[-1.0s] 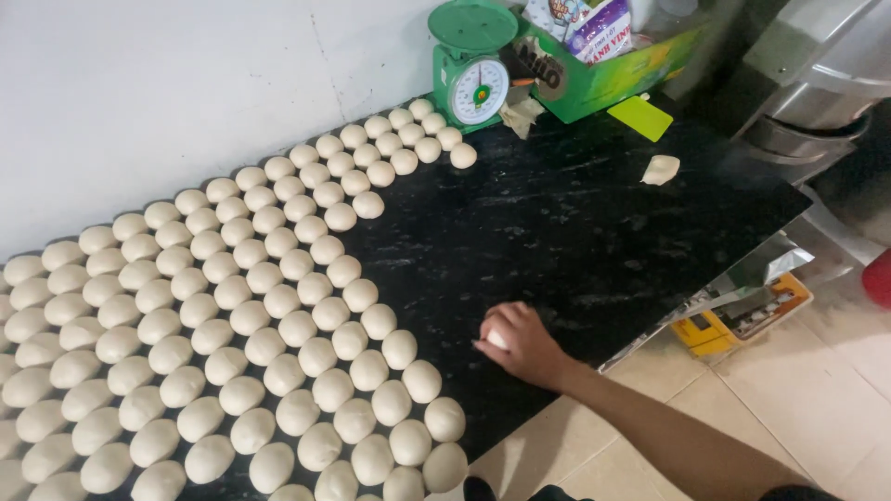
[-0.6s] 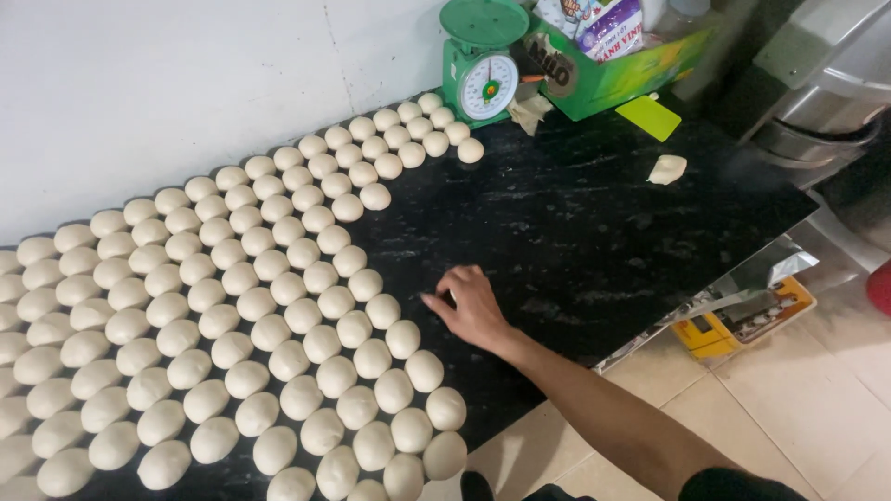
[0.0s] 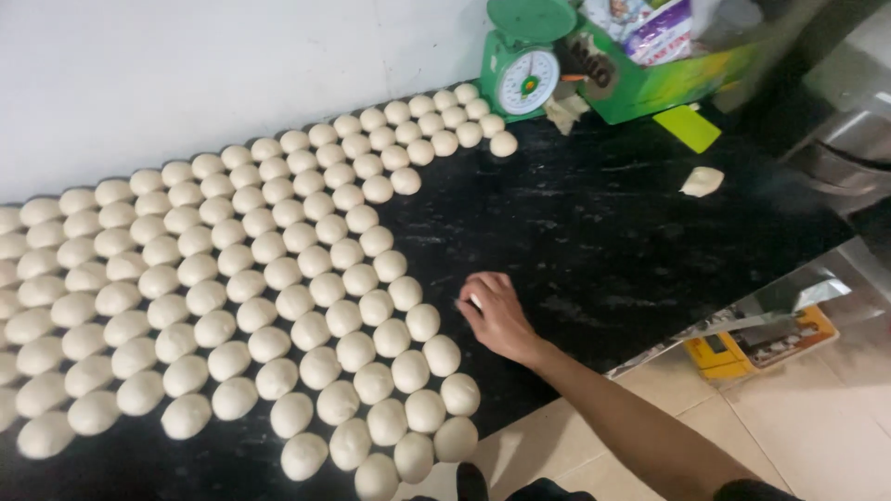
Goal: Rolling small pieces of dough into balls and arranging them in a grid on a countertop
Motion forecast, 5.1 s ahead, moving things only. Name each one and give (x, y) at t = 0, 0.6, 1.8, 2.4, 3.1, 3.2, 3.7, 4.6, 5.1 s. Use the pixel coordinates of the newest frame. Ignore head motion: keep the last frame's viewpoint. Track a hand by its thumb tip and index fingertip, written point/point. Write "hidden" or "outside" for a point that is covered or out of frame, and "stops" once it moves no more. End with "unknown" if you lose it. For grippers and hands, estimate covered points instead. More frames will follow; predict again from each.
round dough ball: (479, 301) (508, 294) (467, 254) (4, 441) outside stops
small piece of dough: (702, 181) (702, 181) (702, 181) (702, 181) (702, 181) (702, 181) (694, 184) (511, 299) (482, 316)
left hand: (78, 482)/(31, 476) outside (69, 497)/(19, 498) (87, 487)/(35, 486) (91, 485)/(49, 481) (114, 461)/(76, 457) unknown
right hand: (464, 303)/(471, 295) (489, 297)/(494, 288) (455, 272)/(460, 244) outside (422, 213)/(423, 193) (480, 201)/(481, 184) (679, 174)/(715, 158) (497, 301)/(504, 287) (472, 312)/(476, 302)

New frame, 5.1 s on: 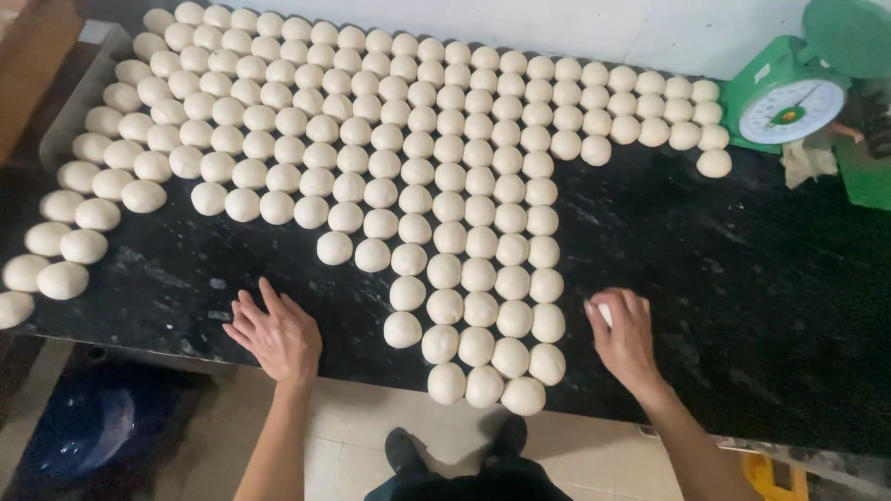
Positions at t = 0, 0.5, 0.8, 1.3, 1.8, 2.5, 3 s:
small piece of dough: (606, 313) (595, 273) (649, 265) (646, 271) (645, 279) (635, 232) (514, 246)
right hand: (593, 304)/(602, 297) (576, 265)/(591, 263) (621, 249)/(637, 252) (615, 259)/(628, 259) (608, 271)/(625, 266) (616, 220)/(628, 223) (536, 251)/(546, 218)

